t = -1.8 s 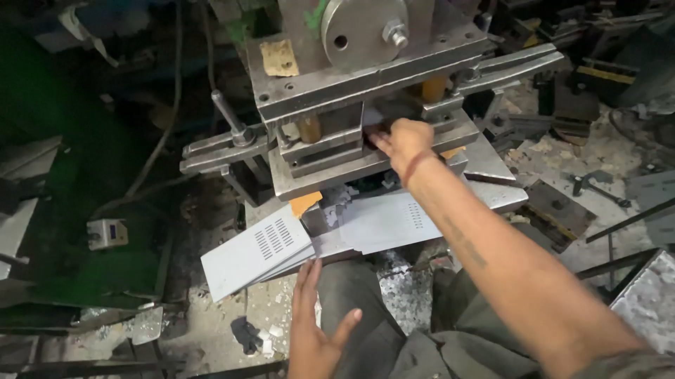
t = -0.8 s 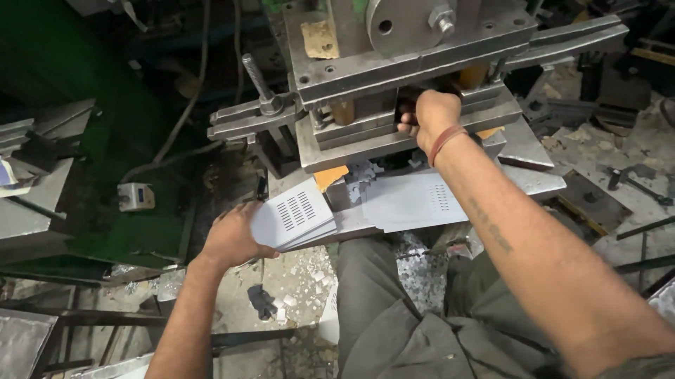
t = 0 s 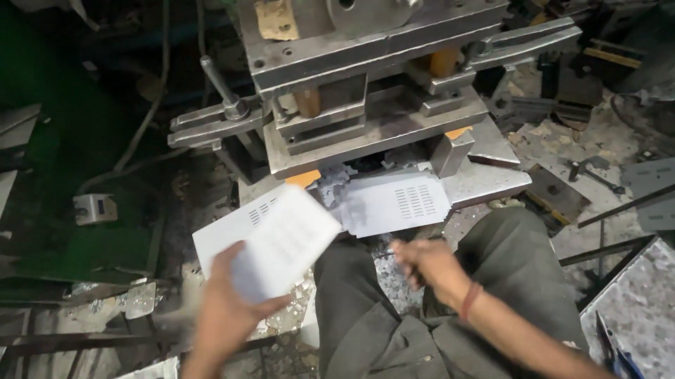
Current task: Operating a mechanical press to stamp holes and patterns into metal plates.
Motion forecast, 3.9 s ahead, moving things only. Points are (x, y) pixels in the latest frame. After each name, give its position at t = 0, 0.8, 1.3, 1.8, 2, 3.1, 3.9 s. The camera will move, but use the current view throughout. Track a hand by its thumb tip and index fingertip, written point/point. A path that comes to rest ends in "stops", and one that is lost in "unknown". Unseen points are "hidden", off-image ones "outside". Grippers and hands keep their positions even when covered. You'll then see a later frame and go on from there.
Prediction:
grey slotted metal plate: (278, 247) (395, 84) (396, 85) (380, 91) (380, 92) (413, 207) (413, 207)
grey slotted metal plate: (230, 231) (230, 231) (230, 231) (230, 231) (241, 232) (360, 225) (402, 91)
left hand: (288, 305)/(238, 246) (371, 293)/(328, 240) (368, 304)/(331, 255) (256, 263)/(226, 202) (250, 263)/(231, 212) (297, 252)/(285, 220) (316, 287)/(306, 259)
right hand: (395, 244)/(400, 262) (405, 97)/(394, 93) (401, 105)/(390, 102) (400, 101)/(385, 102) (400, 97)/(388, 100) (397, 232)/(385, 231) (401, 114)/(395, 110)

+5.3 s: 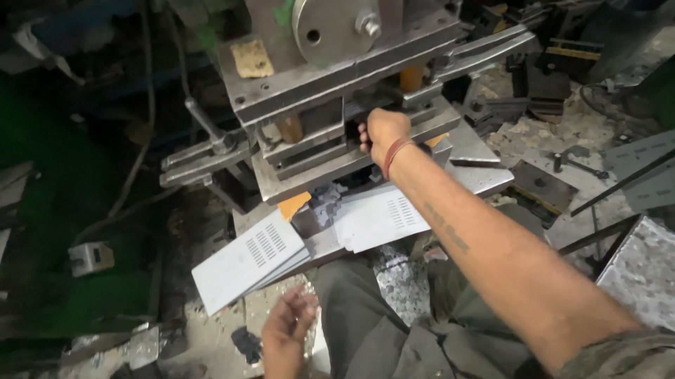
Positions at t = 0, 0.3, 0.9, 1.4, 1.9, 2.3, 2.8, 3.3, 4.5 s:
grey slotted metal plate: (363, 108) (361, 116) (367, 150) (386, 225) stops
grey slotted metal plate: (248, 262) (248, 262) (258, 252) (255, 260) (247, 262) (282, 294) (372, 174) (378, 112) (361, 113)
left hand: (313, 314)/(304, 288) (265, 281)/(229, 238) (257, 293)/(232, 240) (264, 276)/(247, 235) (277, 278)/(244, 229) (271, 273)/(262, 258) (298, 295)/(284, 269) (312, 308)/(299, 283) (266, 277)/(240, 239)
right hand: (378, 120)/(364, 120) (380, 121)/(366, 121) (397, 164)/(387, 170) (409, 245)/(408, 258) (406, 281)/(403, 290) (334, 316)/(315, 290) (405, 169)/(392, 171) (384, 128)/(379, 125) (373, 123)/(357, 128)

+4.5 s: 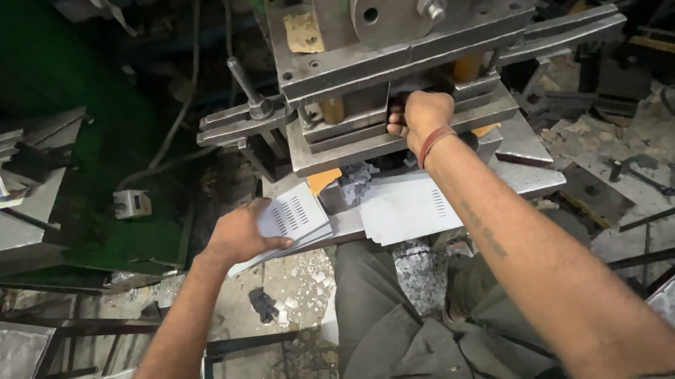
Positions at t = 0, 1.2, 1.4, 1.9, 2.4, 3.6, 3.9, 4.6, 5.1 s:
grey slotted metal plate: (407, 88) (417, 213) stops
grey slotted metal plate: (278, 223) (270, 225) (263, 226) (330, 296) (350, 310) (346, 315) (345, 313) (359, 314) (285, 299)
left hand: (288, 245)/(267, 204) (289, 252)/(261, 203) (281, 246)/(253, 204) (304, 291)/(296, 274) (378, 332)/(302, 273) (318, 303)/(297, 283) (318, 303)/(298, 284) (321, 307)/(288, 276) (260, 326)/(291, 272)
right hand: (419, 101)/(400, 105) (427, 245)/(427, 256) (406, 268)/(406, 275) (367, 292)/(352, 288) (370, 303)/(359, 300) (379, 294)/(373, 300) (377, 292)/(368, 293) (383, 292)/(379, 295) (300, 323)/(316, 335)

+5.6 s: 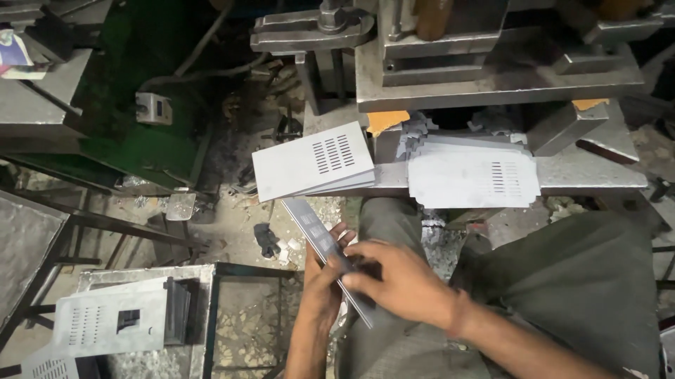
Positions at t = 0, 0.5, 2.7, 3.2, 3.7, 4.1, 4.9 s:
grey slotted metal plate: (325, 261) (345, 258) hidden hidden (344, 206) (621, 106) outside
grey slotted metal plate: (333, 258) (370, 242) (512, 41) (506, 48) (471, 182) (474, 181) (481, 178)
left hand: (342, 258)/(331, 224) (362, 273)/(331, 223) unknown
right hand: (351, 283)/(350, 252) (393, 281)/(382, 260) (512, 66)/(495, 62) (519, 63)/(497, 59) (498, 204)/(485, 214) (509, 183)/(494, 183) (510, 63)/(497, 52)

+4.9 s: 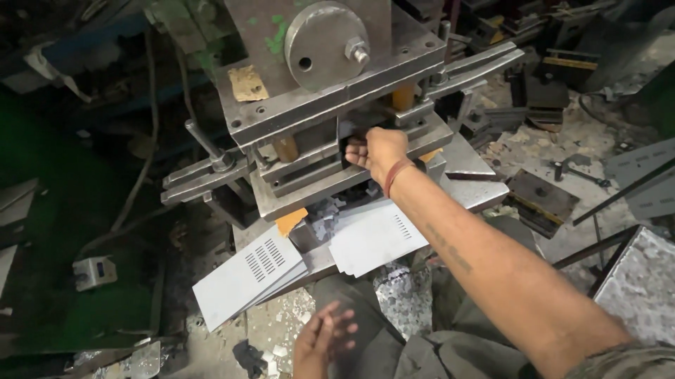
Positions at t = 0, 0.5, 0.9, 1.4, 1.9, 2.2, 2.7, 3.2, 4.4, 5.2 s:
grey slotted metal plate: (359, 123) (360, 125) (357, 137) (359, 158) (396, 238) (396, 238) (396, 238) (396, 238) (396, 238) hidden
grey slotted metal plate: (248, 277) (248, 277) (248, 277) (261, 266) (262, 289) (345, 258) (370, 126) (365, 126) (366, 207) (375, 231)
grey slotted metal plate: hidden hidden hidden hidden hidden (253, 280) (253, 280) (253, 280) (240, 271) (365, 220)
left hand: (328, 323)/(336, 305) (335, 332)/(342, 315) (259, 277)/(252, 258) (271, 297)/(246, 247) (233, 286)/(227, 273) (299, 260)/(287, 232) (304, 293)/(296, 265) (301, 300)/(293, 275) (247, 315)/(214, 263) (283, 292)/(273, 265)
right hand: (370, 141)/(358, 136) (370, 140)/(357, 139) (374, 142)/(362, 140) (377, 148)/(369, 161) (396, 264)/(399, 279) (382, 252)/(374, 258) (379, 144)/(371, 138) (369, 144)/(357, 141) (397, 213)/(396, 227) (399, 227)/(391, 229)

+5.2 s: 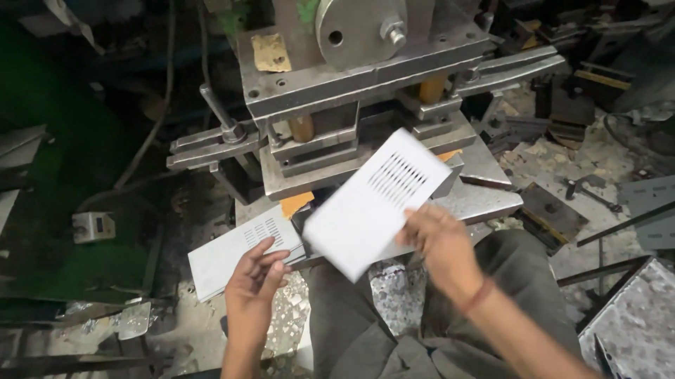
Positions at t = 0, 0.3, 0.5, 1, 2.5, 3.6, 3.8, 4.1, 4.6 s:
grey slotted metal plate: (377, 204) (385, 119) (380, 104) (375, 104) (381, 226) stops
grey slotted metal plate: (241, 249) (241, 249) (241, 249) (241, 249) (365, 249) (378, 106) (378, 105) (380, 110) (361, 131)
left hand: (282, 269)/(274, 241) (306, 285)/(303, 257) (301, 291)/(297, 267) (285, 284)/(284, 265) (295, 243)/(285, 210) (291, 296)/(286, 274) (294, 293)/(289, 269) (268, 265)/(243, 220) (233, 263)/(216, 237)
right hand: (408, 216)/(399, 218) (394, 133)/(389, 133) (393, 122)/(382, 119) (378, 126)/(364, 124) (400, 234)/(391, 240) (387, 123)/(376, 120) (384, 125)/(371, 123) (388, 125)/(373, 124) (385, 133)/(373, 139)

